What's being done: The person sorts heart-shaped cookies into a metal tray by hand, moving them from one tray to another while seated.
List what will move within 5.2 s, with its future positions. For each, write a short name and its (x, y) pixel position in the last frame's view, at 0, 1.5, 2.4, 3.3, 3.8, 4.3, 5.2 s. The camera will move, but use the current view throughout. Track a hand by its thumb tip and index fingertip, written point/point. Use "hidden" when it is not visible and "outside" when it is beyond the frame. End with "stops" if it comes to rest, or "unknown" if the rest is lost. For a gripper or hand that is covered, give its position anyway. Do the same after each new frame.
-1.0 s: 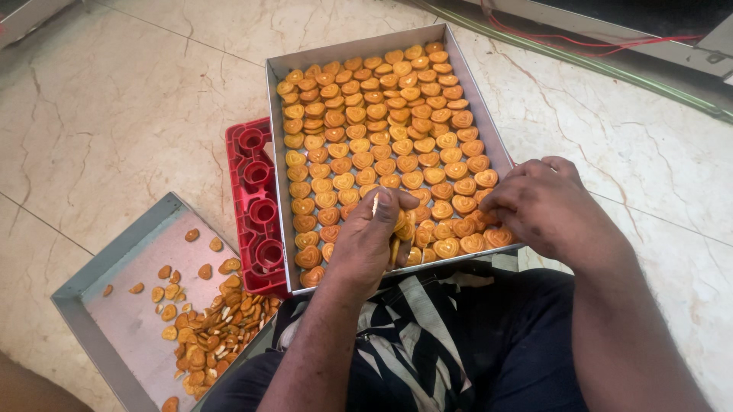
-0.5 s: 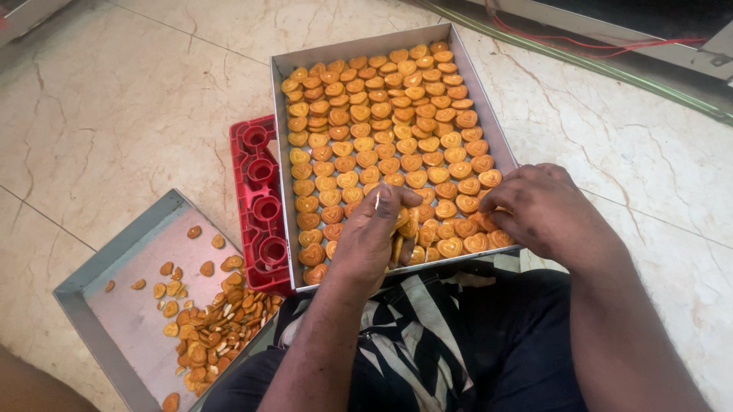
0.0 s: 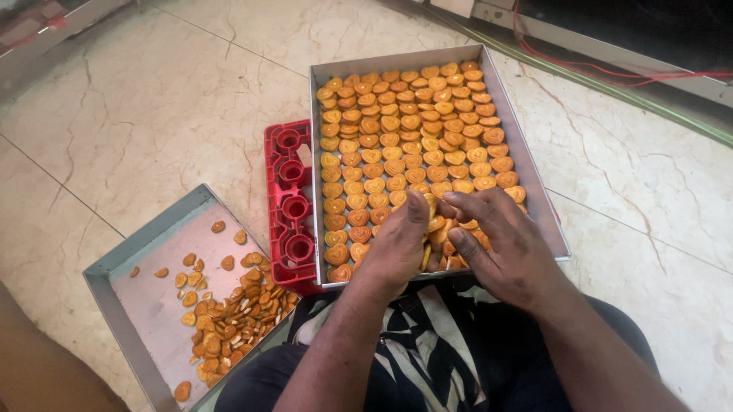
handful of heart-shaped cookies: (434, 229) (279, 195) hidden (320, 194) (298, 197) (314, 196) (322, 194)
golden heart-shaped cookie: hidden (259, 173) (328, 177) (353, 230) (353, 231) hidden hidden
golden heart-shaped cookie: hidden hidden hidden hidden (304, 215) (316, 216) (382, 222)
left hand: (405, 195)/(449, 220) (242, 153)/(260, 161) (303, 150)/(317, 156) (294, 150)/(310, 155) (253, 169)/(275, 165) (282, 164)/(294, 165) (300, 158)/(306, 164)
right hand: (451, 236)/(449, 199) (340, 222)/(341, 214) (339, 190)/(343, 166) (363, 226)/(359, 219) (349, 212)/(348, 187) (334, 227)/(320, 201) (392, 216)/(394, 203)

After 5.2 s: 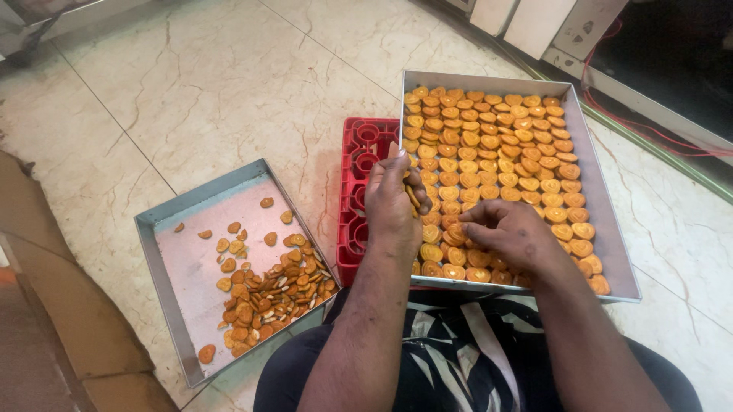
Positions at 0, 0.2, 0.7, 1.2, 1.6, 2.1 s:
handful of heart-shaped cookies: (411, 192) (412, 192) (416, 196) (447, 208) hidden hidden
golden heart-shaped cookie: hidden hidden (413, 177) (467, 196) (468, 199) (482, 222)
left hand: (401, 154)/(402, 161) (401, 154)/(403, 162) (387, 148)/(417, 163) (428, 166)/(468, 176) (464, 179)/(464, 181) (442, 162)/(439, 172)
right hand: (466, 228)/(466, 216) (457, 231)/(461, 223) (454, 230)/(461, 225) (469, 205)/(470, 197) (476, 210)/(477, 197) (483, 225)/(487, 209)

